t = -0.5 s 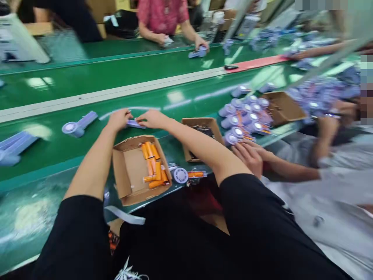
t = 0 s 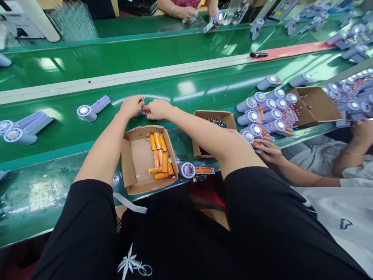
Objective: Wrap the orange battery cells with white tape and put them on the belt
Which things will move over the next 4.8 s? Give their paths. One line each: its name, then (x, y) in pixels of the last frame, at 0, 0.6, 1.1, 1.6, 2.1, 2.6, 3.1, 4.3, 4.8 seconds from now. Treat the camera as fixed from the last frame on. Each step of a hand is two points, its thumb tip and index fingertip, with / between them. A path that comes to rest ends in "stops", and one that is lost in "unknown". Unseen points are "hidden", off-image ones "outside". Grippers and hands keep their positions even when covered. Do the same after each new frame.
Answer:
white tape roll: hidden (100, 189) (85, 195) (36, 204) (114, 185) (126, 186) (127, 182) (104, 182) (104, 182)
lavender fan housing: (143, 110) (148, 111) (172, 99) stops
orange battery cell: hidden (157, 113) (181, 102) stops
lavender fan housing: (93, 110) (93, 110) (93, 110) (93, 110) (93, 110) (93, 110) (93, 110) (131, 101) (136, 108)
orange battery cell: hidden hidden hidden hidden (160, 149) (155, 156) (159, 155) (204, 159) (160, 121)
left hand: (143, 103)/(145, 104) (128, 97)/(128, 94) (89, 213)/(91, 200) (80, 212)/(66, 193) (112, 198)/(118, 191) (117, 199)/(132, 193) (111, 197)/(131, 192) (139, 109)/(133, 102) (146, 109)/(137, 109)
right hand: (150, 116)/(147, 112) (160, 112)/(154, 107) (148, 214)/(139, 204) (127, 204)/(127, 193) (153, 157)/(154, 147) (143, 184)/(156, 173) (145, 186)/(140, 165) (226, 173)/(231, 164) (178, 129)/(180, 113)

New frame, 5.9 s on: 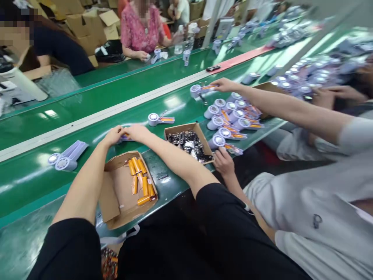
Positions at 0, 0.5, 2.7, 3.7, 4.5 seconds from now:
lavender fan housing: (123, 138) (124, 134) (147, 127) stops
lavender fan housing: (200, 91) (200, 91) (210, 84) (129, 166) (134, 237)
orange battery cell: (207, 88) (207, 88) hidden (134, 153) (136, 250)
right hand: (129, 137)/(125, 134) (129, 138)/(133, 138) (209, 80)/(211, 78) (136, 157)/(123, 147) (134, 239)/(136, 241)

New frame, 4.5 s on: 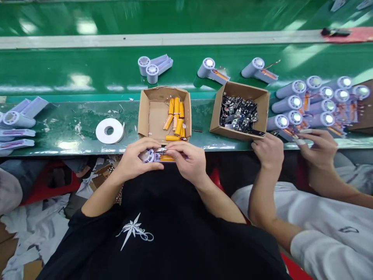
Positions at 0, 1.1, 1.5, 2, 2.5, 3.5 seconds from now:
lavender fan housing: (155, 156) (153, 183) (156, 189) (156, 191) (156, 192) (153, 191)
orange battery cell: (167, 157) (157, 184) (160, 188) (163, 193) (171, 188) (184, 123)
left hand: (167, 167)/(162, 151) (156, 174)/(157, 179) (160, 177)/(161, 183) (158, 180)/(159, 184) (159, 180)/(157, 184) (154, 179)/(154, 184)
right hand: (168, 149)/(164, 154) (150, 192)/(161, 190) (157, 185)/(161, 195) (165, 185)/(165, 195) (180, 180)/(173, 185) (194, 118)/(194, 112)

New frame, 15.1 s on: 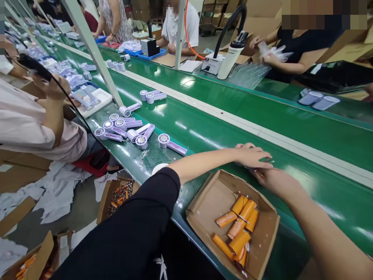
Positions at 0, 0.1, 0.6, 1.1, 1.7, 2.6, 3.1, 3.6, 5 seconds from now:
white tape roll: (160, 169) (160, 170) (162, 174) (157, 171) (163, 168) (174, 196) (184, 203) (161, 177) (158, 178)
lavender fan housing: hidden (255, 164) (249, 175) stops
orange battery cell: hidden hidden (221, 218) (221, 218) (225, 217) (203, 213) (206, 211) (264, 232) hidden
left hand: (269, 165)/(267, 159) (261, 171)/(264, 162) (151, 183)/(162, 181) (148, 179)/(153, 177) (150, 178)/(158, 171) (162, 198)/(173, 203) (172, 208)/(181, 207) (155, 195)/(162, 183) (193, 251)/(193, 260)
right hand: (252, 170)/(252, 171) (254, 173)/(253, 171) (227, 215)/(222, 206) (144, 222)/(144, 227) (224, 227)/(215, 214) (203, 204)/(197, 188) (200, 209)/(208, 195) (262, 227)/(281, 209) (171, 241)/(175, 245)

